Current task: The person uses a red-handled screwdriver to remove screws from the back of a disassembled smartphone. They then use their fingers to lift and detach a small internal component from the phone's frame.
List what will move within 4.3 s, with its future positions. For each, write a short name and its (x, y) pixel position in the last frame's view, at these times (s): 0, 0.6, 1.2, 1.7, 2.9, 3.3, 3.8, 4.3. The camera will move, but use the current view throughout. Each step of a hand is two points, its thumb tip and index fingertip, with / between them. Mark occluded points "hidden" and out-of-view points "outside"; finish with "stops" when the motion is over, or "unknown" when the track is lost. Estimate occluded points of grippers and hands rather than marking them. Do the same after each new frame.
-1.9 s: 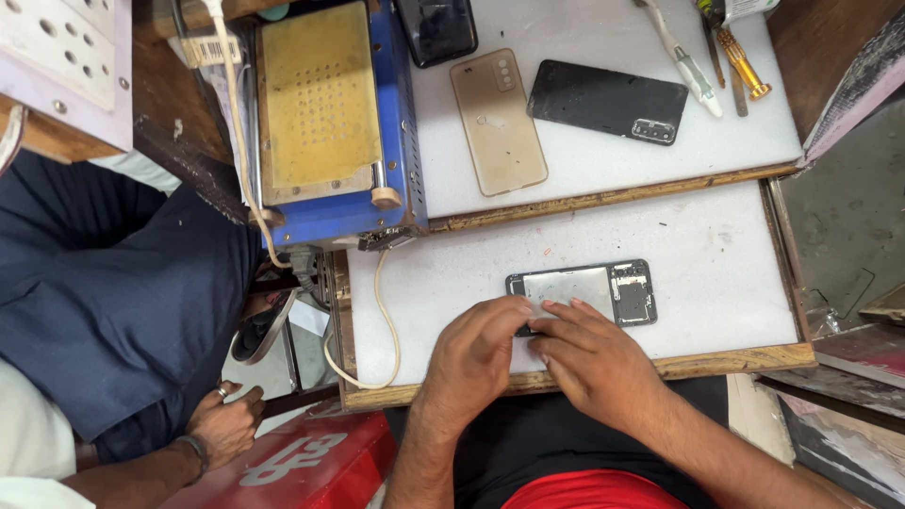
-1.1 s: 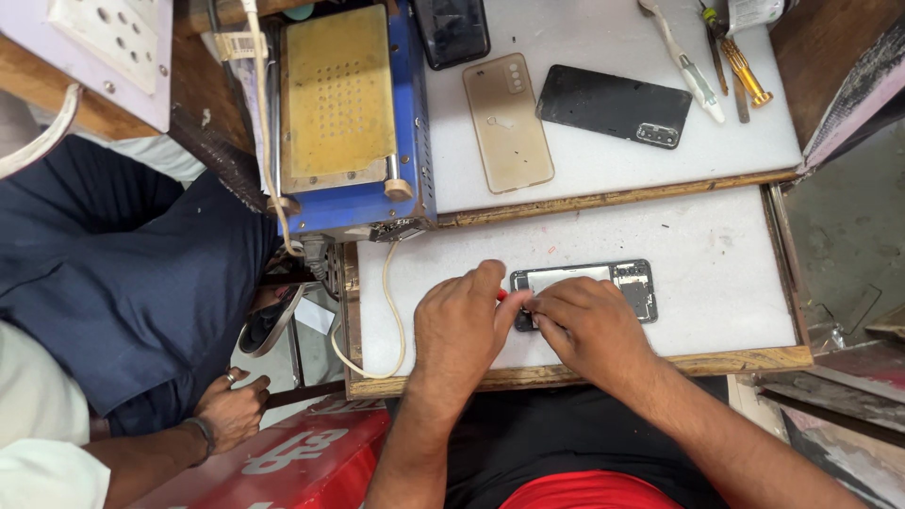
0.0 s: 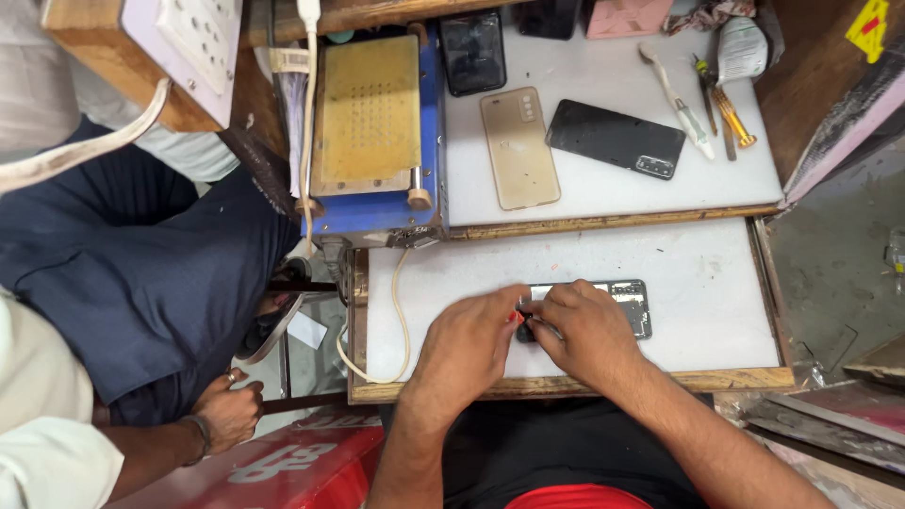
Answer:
red-handled screwdriver: (515, 315) (492, 314) (462, 300) (482, 290) hidden hidden hidden hidden
left hand: (521, 311)/(512, 280) (512, 319)/(495, 286) (480, 304)/(447, 272) (497, 295)/(471, 263) (542, 339)/(538, 317) (543, 337)/(535, 331) (543, 334)/(541, 322) (544, 341)/(553, 323)
right hand: (536, 324)/(535, 308) (527, 330)/(526, 311) (533, 231)/(540, 223) (546, 212)/(544, 205) (560, 338)/(567, 330) (562, 339)/(566, 328) (559, 342)/(555, 327) (559, 343)/(555, 325)

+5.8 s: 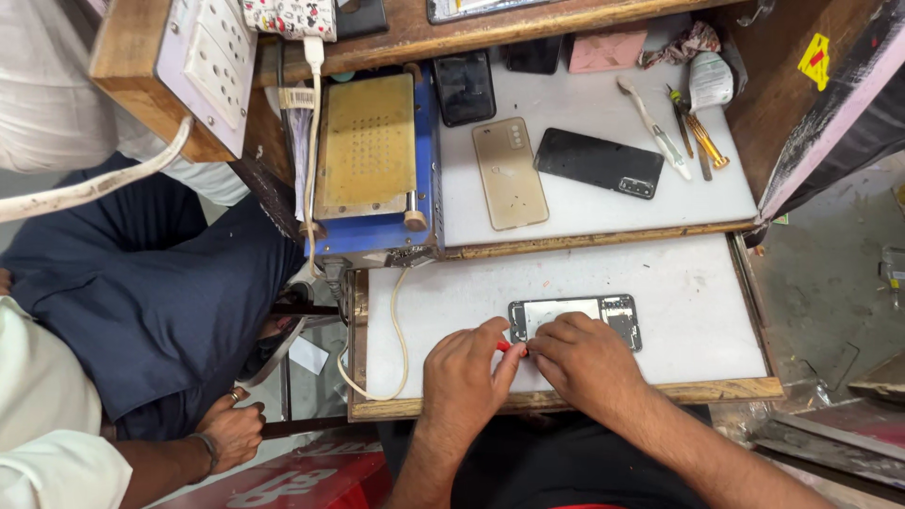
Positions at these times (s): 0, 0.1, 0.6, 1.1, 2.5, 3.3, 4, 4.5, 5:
red-handled screwdriver: (503, 346) (498, 342) (473, 338) (471, 346) hidden hidden (470, 339) (450, 332) (448, 328)
left hand: (521, 347)/(503, 319) (516, 346)/(497, 320) (487, 339)/(458, 319) (482, 347)/(460, 314) (517, 359)/(522, 339) (505, 357)/(516, 335) (480, 336)/(460, 324) (457, 326)/(439, 319) (453, 322)/(433, 310)
right hand: (539, 360)/(535, 343) (541, 360)/(533, 345) (513, 336)/(519, 325) (512, 209)/(506, 198) (558, 382)/(550, 368) (544, 378)/(538, 355) (528, 365)/(522, 347) (532, 364)/(524, 344) (526, 354)/(518, 337)

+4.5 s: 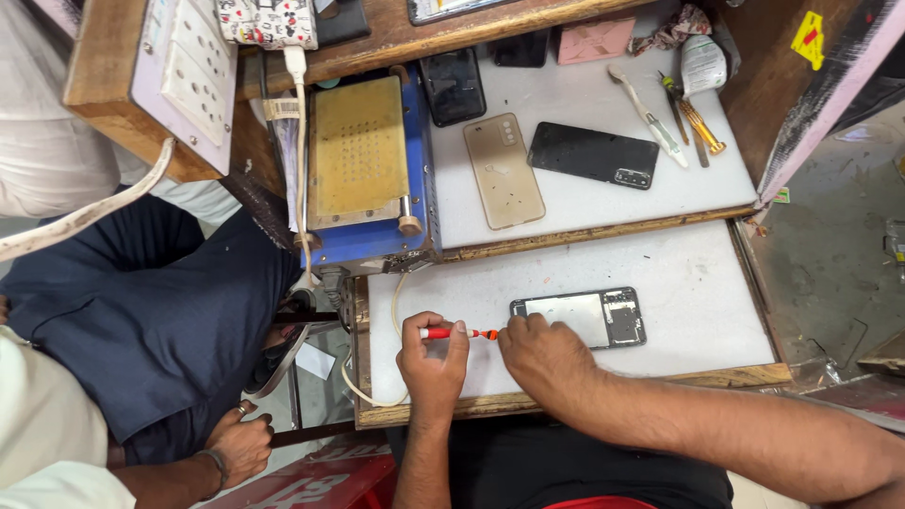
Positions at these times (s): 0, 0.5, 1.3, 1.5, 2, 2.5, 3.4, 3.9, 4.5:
red-handled screwdriver: (452, 334) (450, 329) (452, 328) (448, 323) (446, 322) (459, 323) (473, 328) (465, 303) (469, 298)
disassembled smartphone: (577, 321) (577, 321) (577, 321) (577, 321) (570, 321) (554, 320) stops
left hand: (460, 328)/(441, 321) (456, 323)/(435, 313) (456, 321)/(433, 305) (453, 322)/(423, 301) (453, 326)/(413, 303) (464, 324)/(435, 298) (477, 326)/(454, 302) (474, 303)/(450, 284) (493, 302)/(463, 282)
right hand: (537, 362)/(527, 342) (530, 352)/(522, 335) (516, 191)/(530, 189) (576, 258)/(570, 241) (614, 354)/(608, 298) (600, 351)/(591, 292) stops

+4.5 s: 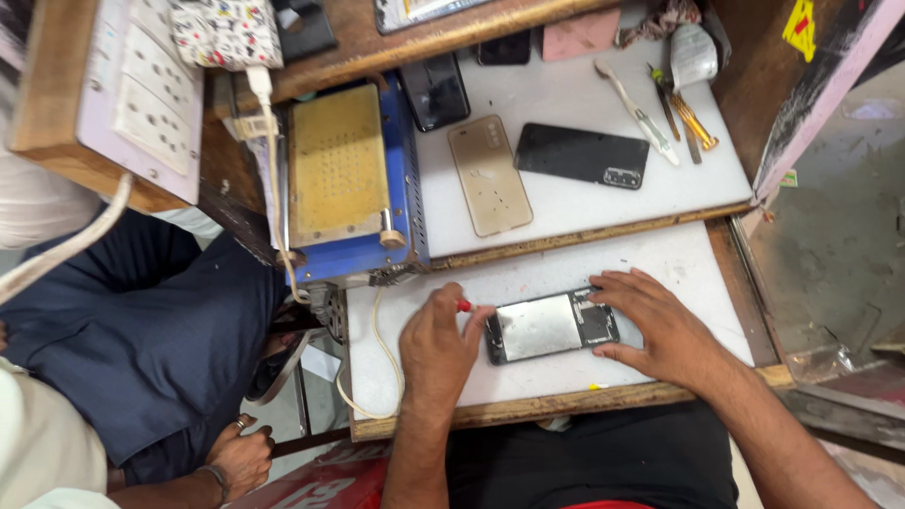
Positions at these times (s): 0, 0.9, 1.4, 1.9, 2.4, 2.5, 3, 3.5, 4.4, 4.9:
red-handled screwdriver: (464, 305) (417, 315) (415, 317) (412, 313) (413, 313) (415, 312) (413, 313) (413, 310) (552, 276) (577, 279)
left hand: (489, 308)/(457, 290) (437, 309)/(393, 301) (433, 308)/(387, 302) (430, 307)/(384, 300) (430, 306)/(387, 299) (431, 306)/(387, 299) (430, 306)/(385, 298) (431, 305)/(386, 296) (568, 283)/(548, 248) (578, 287)/(580, 258)
right hand: (599, 354)/(594, 299) (501, 326)/(490, 308) (492, 310)/(492, 305) (506, 314)/(501, 302) (510, 316)/(499, 300) (513, 318)/(502, 301) (506, 328)/(500, 311) (519, 311)/(503, 301) (604, 350)/(607, 296) (603, 348)/(608, 299)

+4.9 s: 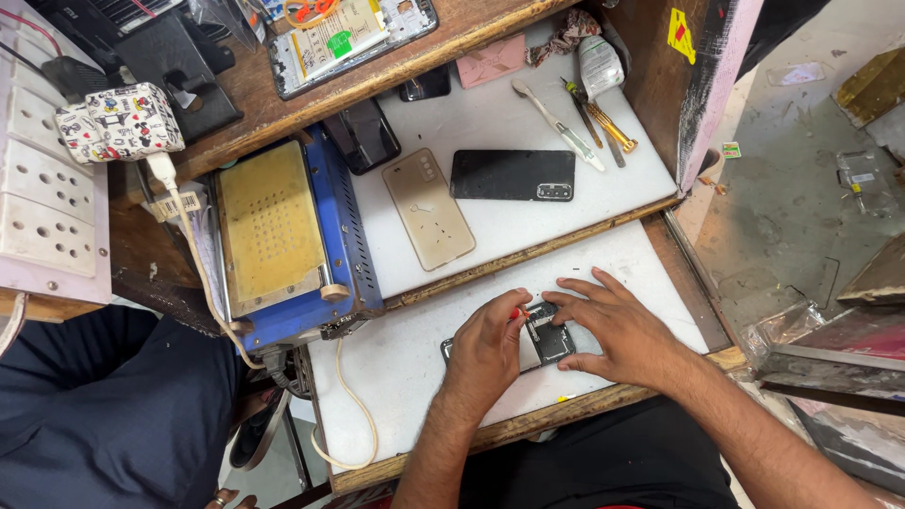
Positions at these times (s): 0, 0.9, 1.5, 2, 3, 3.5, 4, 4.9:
red-handled screwdriver: (519, 312) (520, 306) (521, 302) (511, 298) (455, 316) (406, 346) (436, 337) hidden
disassembled smartphone: (509, 346) (509, 346) (509, 346) (509, 346) (509, 346) (509, 346) (509, 346) (466, 323)
left hand: (524, 318)/(517, 294) (537, 313)/(537, 295) (528, 308)/(523, 285) (525, 312)/(517, 284) (471, 312)/(440, 293) (418, 324)/(388, 307) (457, 318)/(445, 296) (420, 315)/(488, 302)
right hand: (560, 373)/(558, 324) (614, 288)/(603, 277) (546, 331)/(542, 306) (543, 332)/(542, 309) (526, 329)/(528, 317) (551, 331)/(538, 309) (474, 271)/(481, 260) (571, 276)/(559, 271)

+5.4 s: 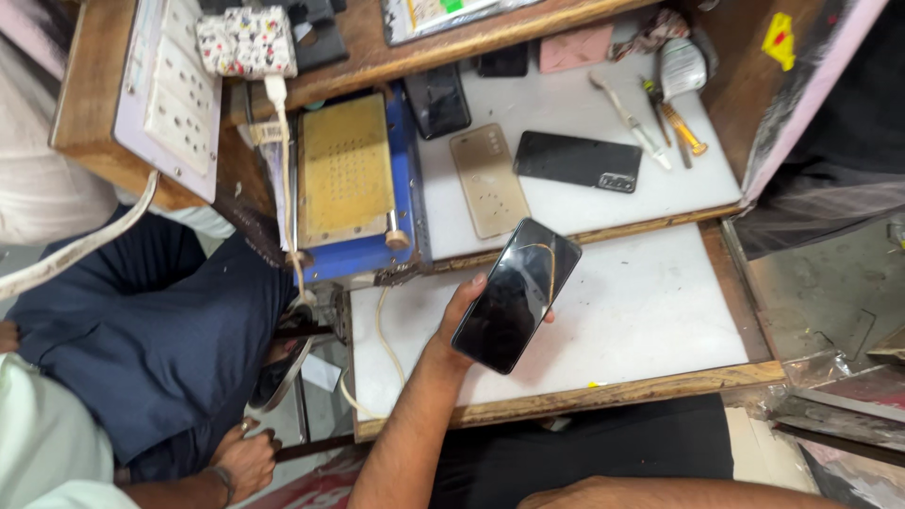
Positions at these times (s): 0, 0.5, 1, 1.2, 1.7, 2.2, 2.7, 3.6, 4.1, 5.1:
red-handled screwdriver: hidden (509, 325) (488, 316) (479, 312) (531, 312) (533, 309) hidden hidden hidden (488, 293)
disassembled smartphone: (518, 296) (548, 320) (539, 320) (541, 323) (537, 319) (534, 318) stops
left hand: (480, 271)/(542, 272) (548, 339)/(551, 297) (511, 325)/(498, 282) (490, 311)/(495, 307) (549, 314)/(522, 278) (557, 310)/(540, 282) (579, 317)/(587, 289) (574, 312)/(582, 294) (567, 308)/(572, 289) (493, 287)/(472, 278)
right hand: (522, 497)/(509, 506) (519, 479)/(511, 483) (560, 429)/(552, 424) (589, 356)/(568, 299) (577, 346)/(571, 285) (578, 326)/(569, 283) (580, 322)/(566, 295) (581, 325)/(570, 306) (581, 323)/(567, 305) (574, 314)/(573, 305)

